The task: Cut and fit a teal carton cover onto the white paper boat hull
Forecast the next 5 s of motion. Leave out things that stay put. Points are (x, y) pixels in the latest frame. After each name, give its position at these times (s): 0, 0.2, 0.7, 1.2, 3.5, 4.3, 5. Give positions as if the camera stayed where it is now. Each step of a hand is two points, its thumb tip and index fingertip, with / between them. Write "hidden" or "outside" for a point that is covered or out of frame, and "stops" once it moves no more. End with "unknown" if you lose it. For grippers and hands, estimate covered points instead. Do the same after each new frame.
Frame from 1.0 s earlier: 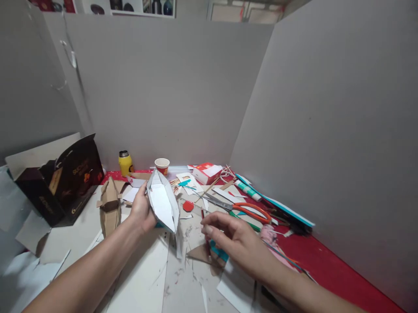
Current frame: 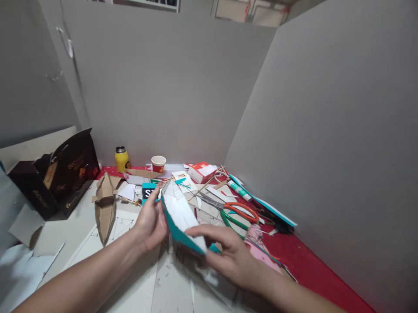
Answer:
white and teal paper boat hull: (181, 217) (195, 206) (196, 201) (207, 182) (198, 274) (188, 266) (198, 306)
teal carton piece with ST lettering: (149, 191) (149, 191) (149, 191) (149, 191) (149, 191) (159, 207) (175, 231)
left hand: (165, 188)/(183, 190) (166, 182)/(181, 186) (180, 198)/(174, 174) (165, 187)/(163, 178) (173, 188)/(173, 185) unknown
right hand: (196, 248)/(185, 237) (215, 230)/(208, 223) (226, 205)/(210, 185) (234, 186)/(226, 184) (220, 311)/(221, 285) (205, 297)/(202, 273) (219, 266)/(209, 233)

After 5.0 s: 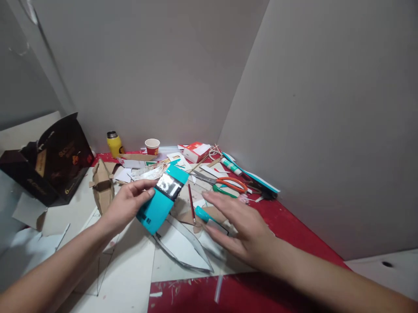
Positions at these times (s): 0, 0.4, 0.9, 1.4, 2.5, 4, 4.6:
teal carton piece with ST lettering: (163, 197) (186, 225) (186, 235) (183, 226) (177, 229) stops
left hand: (160, 191)/(160, 184) (184, 229)/(186, 210) (180, 245)/(186, 242) (168, 235)/(171, 227) (156, 232)/(162, 228) (154, 232)/(160, 230) (156, 239)/(169, 233)
right hand: (208, 227)/(199, 201) (207, 202)/(195, 194) (193, 226)/(186, 228) (189, 224)/(184, 227) (186, 230)/(186, 232) stops

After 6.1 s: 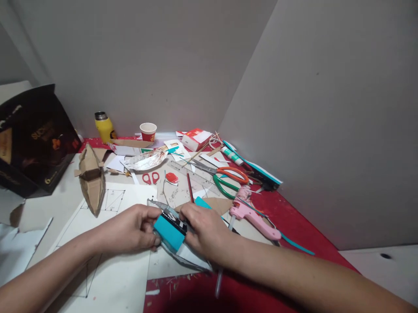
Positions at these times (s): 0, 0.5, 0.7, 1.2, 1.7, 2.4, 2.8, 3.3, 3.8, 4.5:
teal carton piece with ST lettering: (171, 230) (175, 233) (175, 234) (176, 233) (176, 234) (176, 240) (175, 238) (175, 219) (183, 214) (177, 221)
left hand: (162, 245)/(164, 241) (176, 238)/(166, 250) (175, 220)/(166, 243) (177, 222)/(176, 239) (177, 223)/(173, 241) (183, 225)/(179, 243) (177, 222)/(178, 240) (171, 217)/(175, 226) (176, 225)/(178, 241) (180, 221)/(188, 214)
right hand: (188, 229)/(181, 226) (191, 231)/(182, 229) (191, 231)/(182, 230) (187, 229)/(178, 223) (187, 232)/(180, 229) (188, 233)/(183, 233) (187, 229)/(175, 220) (203, 201)/(191, 187) (194, 220)/(182, 193) (186, 233)/(174, 207)

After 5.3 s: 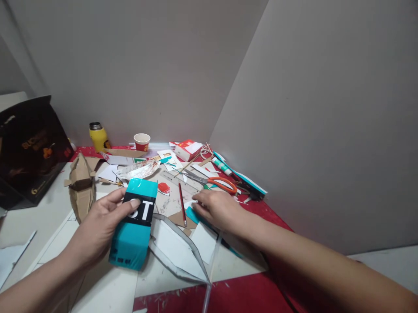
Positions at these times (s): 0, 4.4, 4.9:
red pencil: (182, 203) (114, 209) (109, 192)
brown cardboard boat: hidden (102, 246) (107, 216)
right hand: (195, 203)/(193, 204) (89, 227)/(82, 215) (99, 196)/(88, 192)

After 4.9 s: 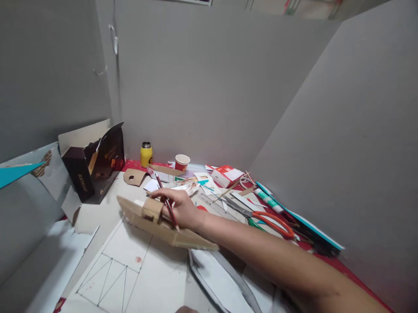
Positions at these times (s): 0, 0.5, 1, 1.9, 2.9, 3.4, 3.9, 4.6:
teal carton piece with ST lettering: hidden (246, 293) (191, 250) (193, 254) (212, 218) (216, 224) (221, 231) (209, 248)
red pencil: (167, 203) (151, 187) (262, 223) (284, 278) (284, 232) (278, 241) (265, 267) (243, 296)
brown cardboard boat: (160, 224) (136, 196) (135, 192) stops
right hand: (158, 204)/(150, 198) (148, 191)/(140, 179) (234, 213)/(222, 204) (239, 243)/(236, 241) (242, 215)/(237, 210) (237, 223)/(228, 221) (236, 255)/(229, 223) (227, 268)/(217, 242)

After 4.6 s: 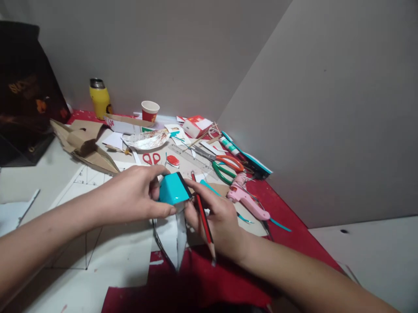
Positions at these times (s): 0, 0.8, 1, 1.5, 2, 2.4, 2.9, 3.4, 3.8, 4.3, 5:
teal carton piece with ST lettering: (174, 189) (171, 196) (169, 196) (169, 198) (167, 201) (166, 201) (164, 202) (166, 202) (166, 199) (167, 193) (168, 176)
red pencil: (204, 219) (189, 220) (188, 218) (195, 200) (193, 202) (191, 203) (191, 203) (190, 207) (192, 204) (196, 200) (239, 203)
left hand: (176, 208)/(173, 184) (166, 214)/(168, 192) (163, 215)/(162, 197) (159, 216)/(159, 200) (157, 217)/(166, 197) (156, 220)/(163, 196) (156, 222)/(167, 188) (154, 221)/(167, 174) (151, 215)/(166, 170) (155, 204)/(164, 163) (145, 185)/(156, 146)
right hand: (191, 201)/(183, 182) (184, 210)/(177, 186) (184, 211)/(176, 187) (179, 217)/(180, 171) (179, 220)/(177, 175) (177, 220)/(175, 175) (177, 221)/(177, 175) (177, 218)/(177, 176) (178, 221)/(180, 175) (179, 217)/(185, 169) (207, 191)/(215, 165)

